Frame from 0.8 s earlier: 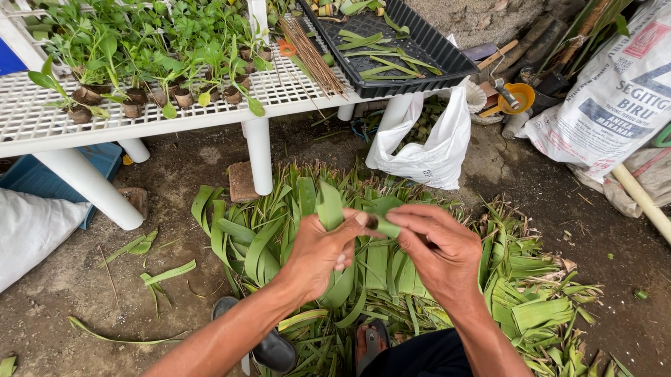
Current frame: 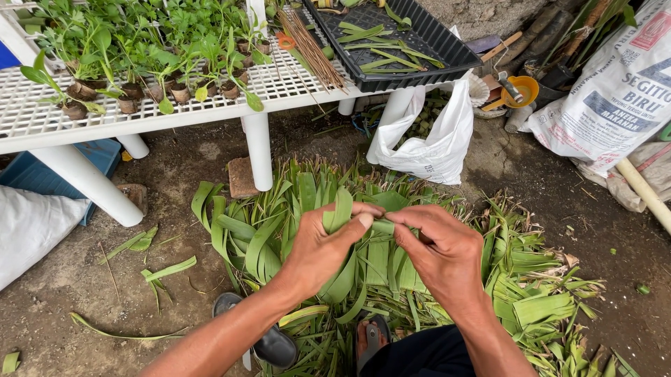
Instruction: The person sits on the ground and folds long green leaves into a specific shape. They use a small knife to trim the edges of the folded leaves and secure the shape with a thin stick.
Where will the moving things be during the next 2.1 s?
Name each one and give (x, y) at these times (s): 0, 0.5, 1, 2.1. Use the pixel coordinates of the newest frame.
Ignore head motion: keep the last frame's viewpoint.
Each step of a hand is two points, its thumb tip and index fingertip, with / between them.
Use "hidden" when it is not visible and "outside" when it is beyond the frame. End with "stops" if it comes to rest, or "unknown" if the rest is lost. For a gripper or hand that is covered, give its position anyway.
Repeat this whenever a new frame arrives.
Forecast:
folded green leaf strip: (380, 224) (379, 222) (374, 211) (368, 205)
left hand: (367, 215)/(373, 207) (375, 226)/(368, 233) (370, 218)/(367, 211) (363, 209)/(362, 203)
right hand: (399, 226)/(391, 213) (391, 230)/(389, 221) (399, 223)/(399, 206) (381, 231)/(380, 208)

